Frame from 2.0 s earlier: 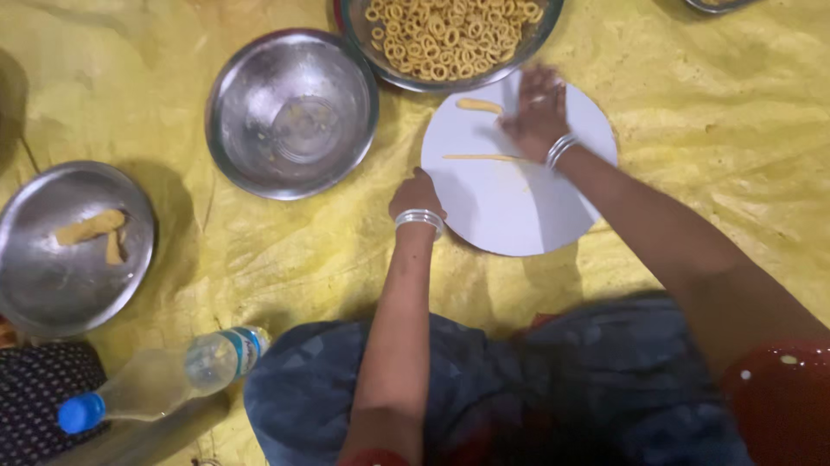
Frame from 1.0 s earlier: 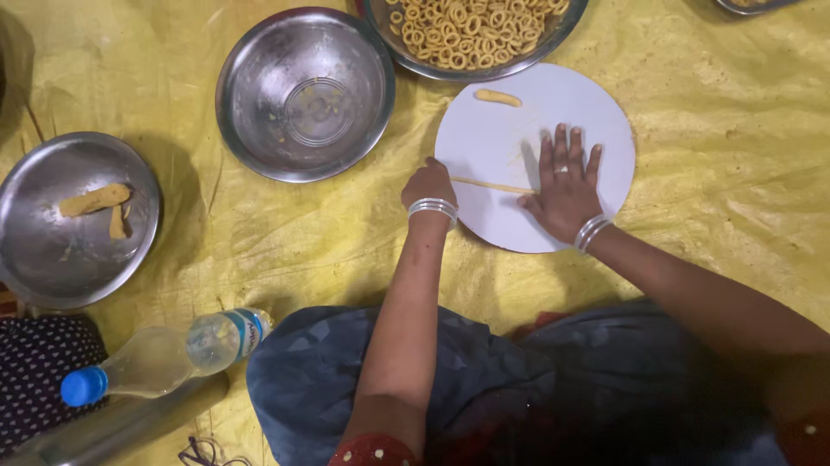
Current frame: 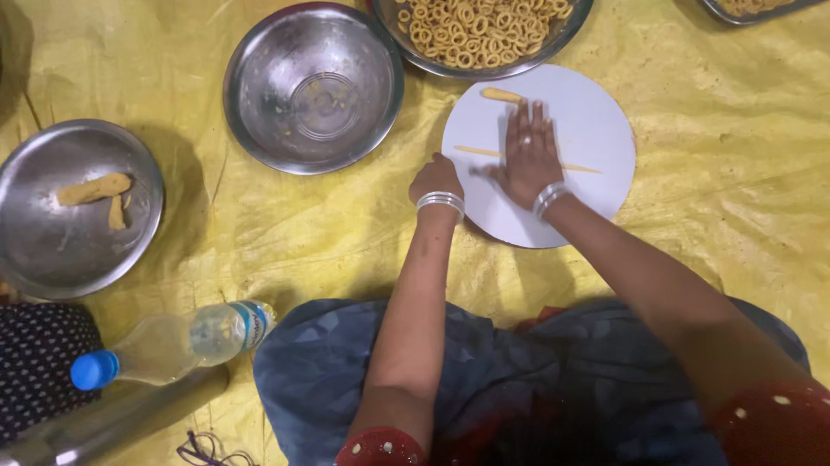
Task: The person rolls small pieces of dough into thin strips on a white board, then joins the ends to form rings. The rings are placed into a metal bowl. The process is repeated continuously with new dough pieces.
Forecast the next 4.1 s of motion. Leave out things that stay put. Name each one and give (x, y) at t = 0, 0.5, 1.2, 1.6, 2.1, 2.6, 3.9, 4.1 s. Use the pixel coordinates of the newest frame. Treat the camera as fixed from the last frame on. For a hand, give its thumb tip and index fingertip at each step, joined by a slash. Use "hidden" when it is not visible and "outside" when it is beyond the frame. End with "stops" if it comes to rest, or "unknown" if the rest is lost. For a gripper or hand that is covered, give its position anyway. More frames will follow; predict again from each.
thin dough strip: (527, 159) (525, 166) (530, 186) (528, 172) (522, 157) stops
left hand: (446, 183)/(430, 154) (449, 180)/(432, 155) (449, 180)/(434, 162) (448, 183)/(432, 153) (447, 184)/(429, 158) (446, 180)/(431, 159) (449, 192)/(439, 179) (452, 200)/(435, 184)
right hand: (477, 172)/(514, 112) (485, 185)/(505, 128) (490, 236)/(500, 174) (506, 217)/(522, 153) (504, 177)/(533, 116) (509, 175)/(529, 112) (527, 132)/(558, 79) (525, 149)/(555, 91)

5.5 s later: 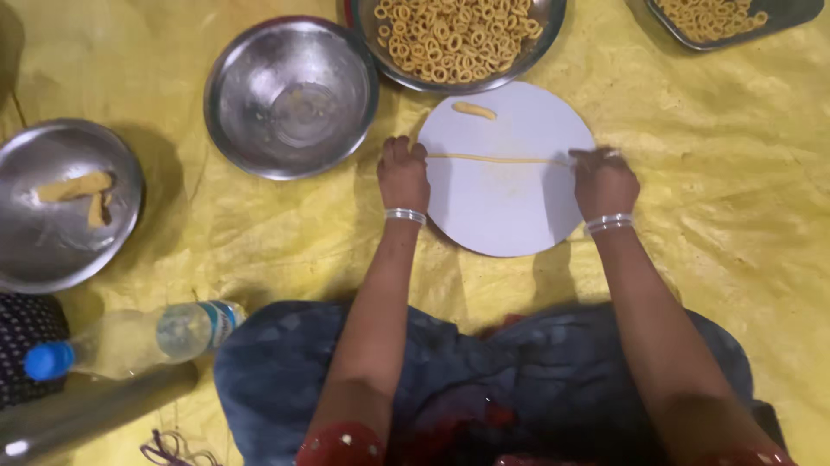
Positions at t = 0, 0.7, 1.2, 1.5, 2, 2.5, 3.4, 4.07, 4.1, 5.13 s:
thin dough strip: (499, 159) (523, 163) (520, 158) (527, 174) (533, 176) (538, 176) (529, 170) (494, 150) (494, 149) (483, 142)
left hand: (420, 163)/(420, 150) (496, 149)/(463, 108) (490, 144)/(454, 104) (494, 171)/(459, 128) (498, 183)/(460, 140) (501, 177)/(462, 132) (457, 142)/(453, 130) (466, 155)/(470, 150) (466, 155)/(470, 148) (496, 171)/(486, 147)
right hand: (574, 166)/(571, 152) (592, 156)/(609, 124) (582, 156)/(596, 124) (577, 157)/(591, 125) (574, 154)/(588, 124) (575, 153)/(583, 130) (566, 163)/(567, 156) (527, 182)/(531, 168) (525, 187)/(527, 177) (506, 181)/(508, 171)

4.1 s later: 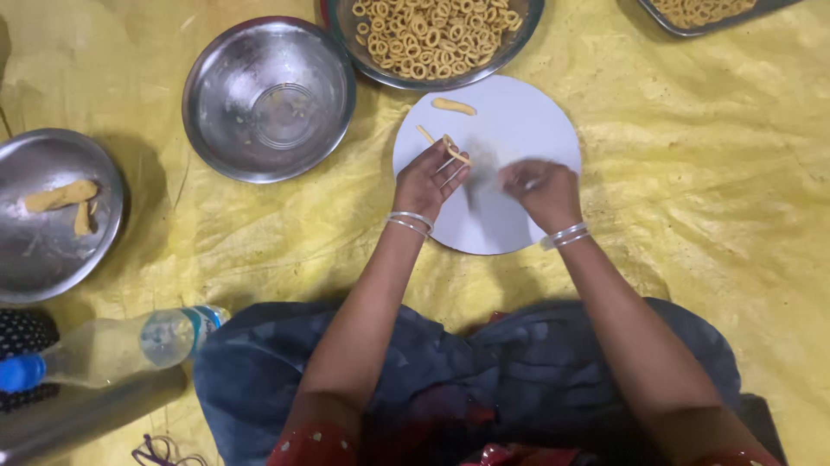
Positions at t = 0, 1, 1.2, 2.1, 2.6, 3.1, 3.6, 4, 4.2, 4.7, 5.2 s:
thin dough strip: (454, 153) (440, 147) (437, 147) (443, 148) (439, 154) stops
small dough ring: hidden (476, 181) (476, 183) (475, 194) (478, 183) (472, 196) (477, 187) (473, 184) (471, 190) (484, 68) (498, 110)
left hand: (442, 153)/(447, 145) (471, 170)/(463, 144) (472, 172)/(463, 145) (474, 189)/(455, 141) (469, 183)/(469, 159) (466, 196)/(465, 152) (472, 190)/(469, 152) (474, 190)/(466, 150) (472, 192)/(466, 150) (454, 177)/(450, 154) (446, 170)/(440, 152)
right hand: (501, 186)/(503, 175) (480, 181)/(482, 170) (477, 179)/(481, 171) (482, 184)/(476, 173) (507, 177)/(486, 159) (476, 190)/(472, 175) (483, 183)/(484, 179) (478, 184)/(473, 168) (477, 186)/(467, 175) (499, 79)/(492, 57) (502, 111)/(501, 104)

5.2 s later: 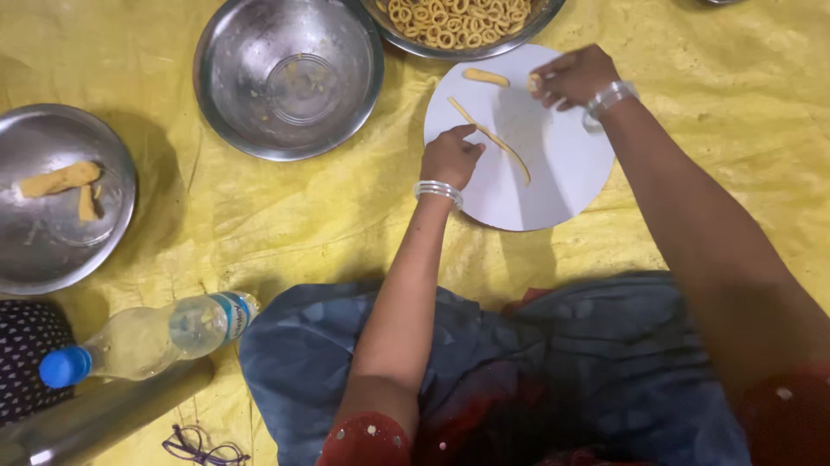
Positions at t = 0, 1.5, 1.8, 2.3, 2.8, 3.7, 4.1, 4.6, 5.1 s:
thin dough strip: (495, 138) (508, 140) (514, 134) (514, 135) (519, 138) (522, 142) stops
small dough ring: hidden hidden hidden (519, 168) (520, 173) (520, 180) (521, 165) (510, 155) (510, 121)
left hand: (482, 146)/(473, 127) (511, 150)/(516, 149) (509, 147)/(509, 145) (515, 151)/(515, 159) (518, 160)/(513, 171) (518, 171)/(515, 184) (517, 157)/(515, 170) (511, 147)/(512, 159) (489, 139)/(493, 135)
right hand: (538, 84)/(536, 77) (540, 152)/(537, 146) (533, 156)/(529, 149) (529, 161)/(533, 149) (524, 165)/(530, 153) (533, 169)/(523, 161) (556, 157)/(536, 148) (543, 151)/(538, 142) (520, 122)/(517, 122)

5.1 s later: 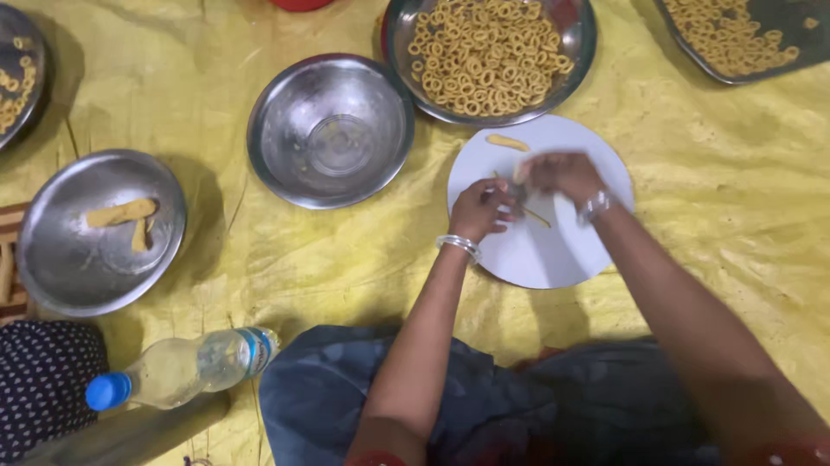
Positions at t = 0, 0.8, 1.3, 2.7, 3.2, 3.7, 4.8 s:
thin dough strip: (525, 208) (506, 206) (556, 197) (565, 198) (570, 194) (569, 195) (553, 191)
left hand: (500, 188)/(504, 184) (480, 182)/(486, 174) (483, 208)/(463, 171) (484, 230)/(461, 172) stops
right hand: (529, 173)/(527, 172) (540, 224)/(540, 217) (514, 250)/(540, 197) (495, 227)/(527, 177) (493, 219)/(525, 168) (490, 224)/(518, 172) (523, 195)/(551, 145)

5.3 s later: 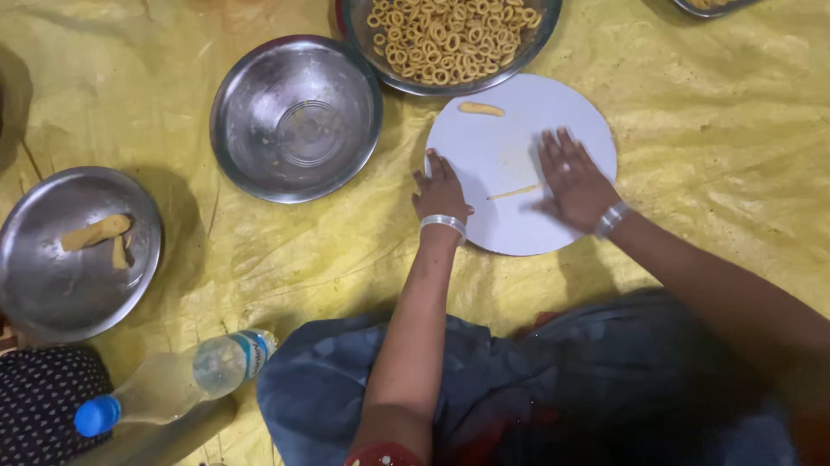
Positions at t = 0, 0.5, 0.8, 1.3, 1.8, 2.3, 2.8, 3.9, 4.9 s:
thin dough strip: (532, 189) (531, 194) (524, 179) (532, 194) (540, 193) (533, 183) (531, 180) (533, 166) (529, 176)
left hand: (470, 213)/(439, 158) (471, 214)/(440, 158) (471, 216)/(441, 159) (465, 220)/(443, 157) (459, 219)/(443, 156) (448, 205)/(440, 156) (456, 221)/(440, 157) (458, 217)/(442, 154) (456, 208)/(452, 159)
right hand: (534, 207)/(540, 147) (527, 209)/(547, 150) (492, 149)/(530, 96) (483, 230)/(514, 166) (479, 243)/(489, 186) (531, 202)/(563, 153) (529, 197)/(557, 148) (533, 211)/(563, 158) (499, 214)/(527, 155)

